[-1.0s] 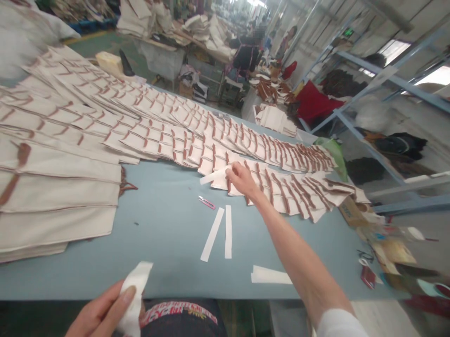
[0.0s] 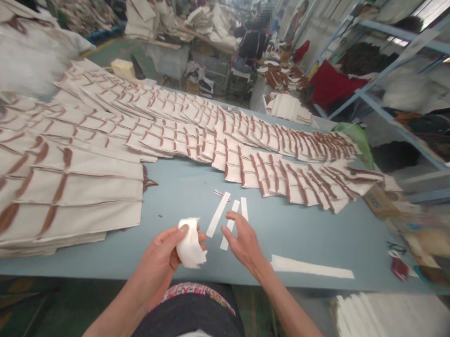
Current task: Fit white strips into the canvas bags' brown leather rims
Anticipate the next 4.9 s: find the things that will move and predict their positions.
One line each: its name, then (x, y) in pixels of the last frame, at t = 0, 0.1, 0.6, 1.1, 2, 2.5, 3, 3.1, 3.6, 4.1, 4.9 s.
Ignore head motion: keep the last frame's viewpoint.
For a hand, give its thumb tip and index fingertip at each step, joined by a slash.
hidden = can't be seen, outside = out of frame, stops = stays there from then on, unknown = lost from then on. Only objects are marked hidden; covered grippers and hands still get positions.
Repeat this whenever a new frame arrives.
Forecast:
bundle of white strips: (190, 243) (192, 246) (198, 253) (199, 261) (199, 267) (202, 270) (199, 271) (201, 266) (201, 255) (171, 260) (169, 231)
white strip: hidden hidden hidden hidden hidden hidden (211, 228) (214, 219) (224, 184) (214, 162) (201, 198)
left hand: (192, 225)/(198, 227) (192, 224)/(199, 225) (193, 230)/(205, 230) (196, 239)/(207, 239) (203, 243)/(206, 245) (202, 254)/(212, 259) (209, 261)/(207, 265) (212, 265)/(208, 272) (206, 262)/(201, 284) (175, 248)/(180, 255) (174, 219)/(175, 218)
right hand: (225, 226)/(224, 218) (227, 234)/(228, 221) (217, 264)/(218, 256) (220, 286)/(210, 287) (206, 277)/(202, 288) (215, 252)/(214, 262) (221, 214)/(223, 222) (225, 196)/(227, 205) (225, 151)/(226, 152) (219, 149)/(221, 151) (199, 210)/(202, 203)

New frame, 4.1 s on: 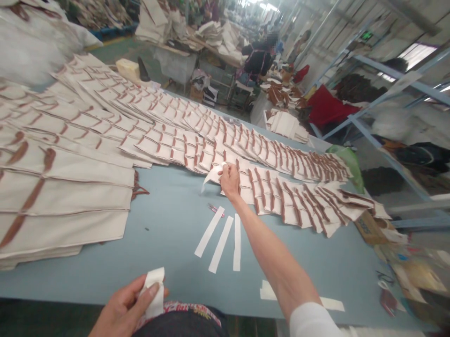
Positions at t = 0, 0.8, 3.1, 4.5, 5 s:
bundle of white strips: (154, 291) (155, 259) hidden (108, 276) (117, 272)
white strip: (212, 176) (193, 212) stops
white strip: hidden hidden (185, 190) (178, 203) (178, 203)
left hand: (160, 279)/(165, 283) (163, 247)/(164, 241) unknown
right hand: (219, 163)/(221, 165) (191, 227)/(195, 219) (175, 199)/(178, 199) (111, 307)/(123, 271) (131, 300)/(138, 269)

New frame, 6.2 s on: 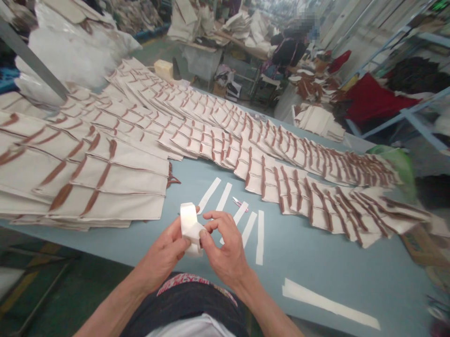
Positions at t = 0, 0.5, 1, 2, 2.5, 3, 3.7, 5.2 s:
bundle of white strips: (189, 226) (190, 237) (183, 241) (153, 226) (164, 225) (167, 240) (167, 248) hidden
white strip: hidden (207, 198) (208, 172) (192, 187) stops
left hand: (196, 238)/(198, 212) (189, 247)/(191, 260) (177, 255)/(175, 273) (158, 224)/(159, 225) (158, 208)/(172, 200) (162, 222)/(178, 213) (170, 229)/(181, 228) unknown
right hand: (206, 230)/(203, 238) (216, 175)/(218, 183) (209, 145)/(209, 148) (175, 207)/(178, 203) (186, 229)/(182, 213) (182, 261)/(167, 258) (181, 264)/(172, 273) unknown

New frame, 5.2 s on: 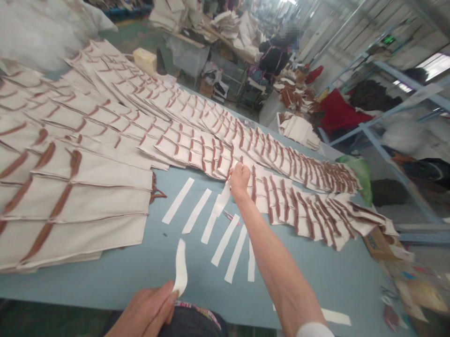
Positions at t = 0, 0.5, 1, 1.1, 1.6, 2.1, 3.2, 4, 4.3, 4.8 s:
bundle of white strips: hidden hidden (147, 252) (146, 255) (143, 251) (136, 262) (169, 281) (183, 328) (188, 336) (205, 327)
white strip: hidden (218, 176) (209, 181) (208, 182) (195, 192) (192, 197) (187, 205) stops

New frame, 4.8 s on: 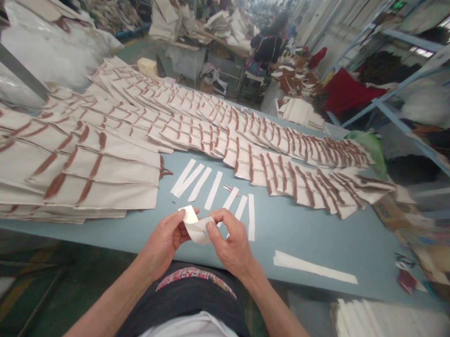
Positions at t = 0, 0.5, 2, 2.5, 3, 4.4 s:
bundle of white strips: (194, 225) (194, 220) hidden (171, 224) (174, 222) (166, 233)
white strip: hidden hidden (246, 136) (243, 140) (246, 145) (217, 188)
left hand: (192, 208)/(198, 214) (199, 222)/(205, 217) unknown
right hand: (210, 222)/(208, 229) (205, 215)/(203, 222) (259, 143)/(253, 148) (252, 148)/(250, 157) (247, 157)/(245, 165) (231, 193)/(227, 197)

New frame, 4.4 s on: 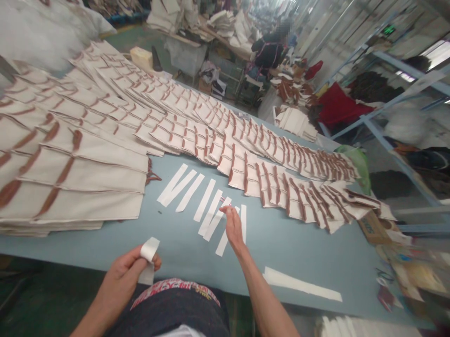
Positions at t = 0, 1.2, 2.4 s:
bundle of white strips: (148, 257) (176, 247) (186, 238)
left hand: (157, 258)/(157, 265) (183, 240)/(185, 242) (190, 228)/(196, 237)
right hand: (226, 208)/(221, 211) (190, 260)/(179, 260) (193, 230)/(192, 245)

